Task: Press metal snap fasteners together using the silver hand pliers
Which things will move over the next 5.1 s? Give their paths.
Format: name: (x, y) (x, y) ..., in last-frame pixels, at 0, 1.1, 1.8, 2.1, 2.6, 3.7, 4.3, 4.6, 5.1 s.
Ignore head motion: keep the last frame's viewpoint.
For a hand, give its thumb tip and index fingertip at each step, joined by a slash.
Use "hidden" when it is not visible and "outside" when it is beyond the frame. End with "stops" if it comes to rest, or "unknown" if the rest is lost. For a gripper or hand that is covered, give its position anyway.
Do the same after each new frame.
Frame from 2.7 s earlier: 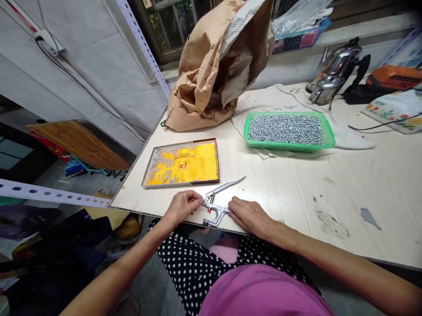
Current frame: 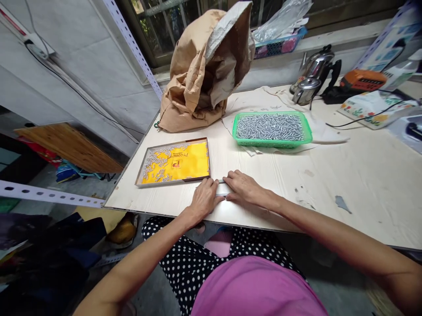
silver hand pliers: (221, 191) (208, 190) (206, 195) (211, 198) stops
small metal snap fastener: hidden hidden hidden hidden (198, 196) (197, 206) (200, 210) stops
left hand: (222, 197)/(220, 185) (242, 231)/(237, 212) (182, 150)/(184, 152) (183, 149)/(185, 151) (197, 195)/(198, 196) (198, 203)/(197, 205) (203, 210)/(200, 214) (206, 211)/(201, 214) (207, 210)/(200, 214)
right hand: (227, 196)/(227, 185) (191, 203)/(188, 207) (236, 155)/(231, 156) (224, 206)/(223, 205) (225, 203)/(225, 206) (230, 204)/(225, 208) (226, 205)/(224, 207) (224, 214)/(220, 192) (223, 207)/(216, 182)

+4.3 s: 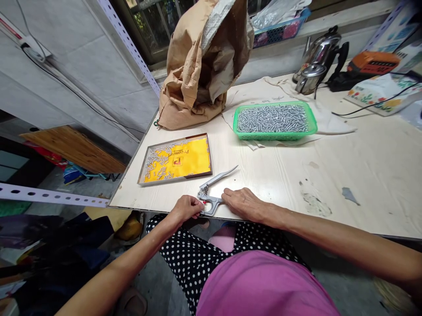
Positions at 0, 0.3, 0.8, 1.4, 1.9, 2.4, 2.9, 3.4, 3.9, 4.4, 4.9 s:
silver hand pliers: (213, 198) (214, 197) (215, 195) (227, 191) (225, 193) (214, 196) (212, 195) (210, 194) (209, 191) (195, 184) (195, 184)
small metal snap fastener: (203, 206) (203, 207) (203, 207) hidden hidden hidden hidden (191, 206) hidden hidden hidden
left hand: (206, 206)/(203, 210) (208, 206)/(204, 210) (209, 205)/(203, 210) (224, 200)/(227, 182) (225, 197)/(222, 193) (248, 220)/(246, 203) (252, 229)/(245, 213) (249, 230)/(242, 217) (248, 234)/(244, 205) (166, 182)/(170, 180) (150, 176)/(154, 178)
right hand: (229, 200)/(226, 203) (227, 209)/(222, 188) (226, 202)/(218, 177) (232, 204)/(228, 181) (229, 195)/(230, 194) (234, 177)/(234, 177) (203, 202)/(205, 203) (198, 201)/(199, 203) (192, 217)/(188, 215) (193, 212)/(187, 208) (248, 108)/(248, 112)

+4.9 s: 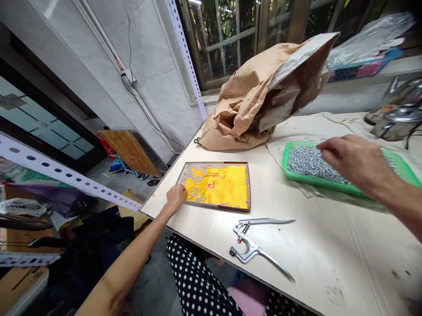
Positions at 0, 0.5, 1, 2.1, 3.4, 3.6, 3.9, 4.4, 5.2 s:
silver hand pliers: (253, 246) (261, 245) (269, 246) (268, 247) (284, 239) (281, 237) (262, 237) (255, 236) (255, 244)
small metal snap fastener: hidden (231, 232) (243, 248) (243, 253) hidden hidden hidden hidden hidden
left hand: (184, 192)/(186, 195) (231, 228)/(227, 230) (251, 249)/(241, 251) (246, 250)/(237, 257) (289, 245)/(280, 237) (283, 251)/(283, 232) (305, 294)/(304, 268) (299, 296)/(296, 274) (194, 188)/(194, 194)
right hand: (321, 153)/(316, 155) (267, 260)/(269, 256) (274, 251)/(274, 257) (275, 255)/(276, 235) (283, 241)/(287, 243) (285, 247)/(288, 231) (292, 222)/(290, 222) (237, 242)/(241, 245) (324, 176)/(316, 165)

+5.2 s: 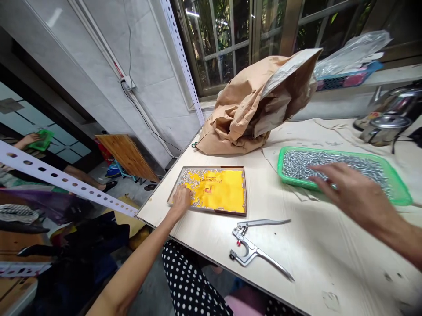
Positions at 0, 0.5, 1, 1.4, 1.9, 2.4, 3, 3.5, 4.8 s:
silver hand pliers: (252, 248) (252, 248) (253, 250) (255, 244) (253, 245) (252, 246) (261, 248) (274, 250) (253, 239)
small metal snap fastener: hidden hidden (232, 240) (240, 249) (242, 253) (242, 257) hidden hidden hidden
left hand: (191, 192)/(191, 198) (205, 207)/(210, 206) (232, 245)/(234, 245) (242, 249)/(238, 250) (247, 255)/(240, 259) (248, 261)/(240, 264) (263, 263)/(266, 235) (281, 259)/(278, 240) (309, 314)/(302, 275)

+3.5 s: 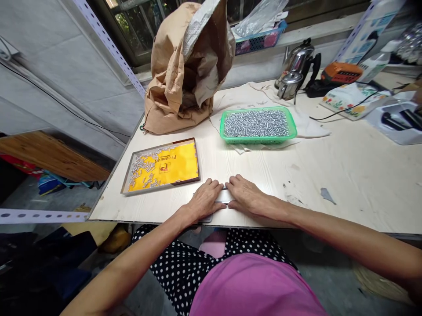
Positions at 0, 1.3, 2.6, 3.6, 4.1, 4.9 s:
silver hand pliers: (222, 198) (207, 197) (205, 190) (207, 197) (206, 199) (206, 202)
left hand: (226, 203)/(224, 190) (242, 228)/(238, 207) (141, 181)/(144, 187) (194, 203)/(193, 205) (197, 203)/(193, 208) (198, 210)/(193, 214)
right hand: (229, 202)/(228, 192) (219, 176)/(218, 176) (186, 212)/(186, 211) (221, 202)/(218, 203) (221, 203)/(218, 204) (223, 203)/(219, 208)

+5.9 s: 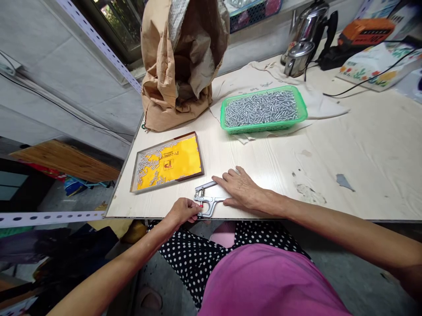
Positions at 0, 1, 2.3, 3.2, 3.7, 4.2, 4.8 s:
silver hand pliers: (211, 197) (223, 193) (205, 196) (209, 200) stops
small metal snap fastener: hidden hidden hidden hidden (168, 179) (191, 204) (197, 208)
left hand: (205, 209)/(199, 214) (231, 202)/(230, 193) (235, 219)/(235, 208) (152, 176)/(155, 181) (165, 181)/(168, 180) (194, 204)/(193, 206) (201, 209)/(197, 212)
right hand: (225, 201)/(215, 179) (233, 202)/(231, 194) (201, 195)/(200, 196) (235, 94)/(240, 95) (211, 207)/(214, 202) (219, 201)/(216, 204) (219, 199)/(217, 202)

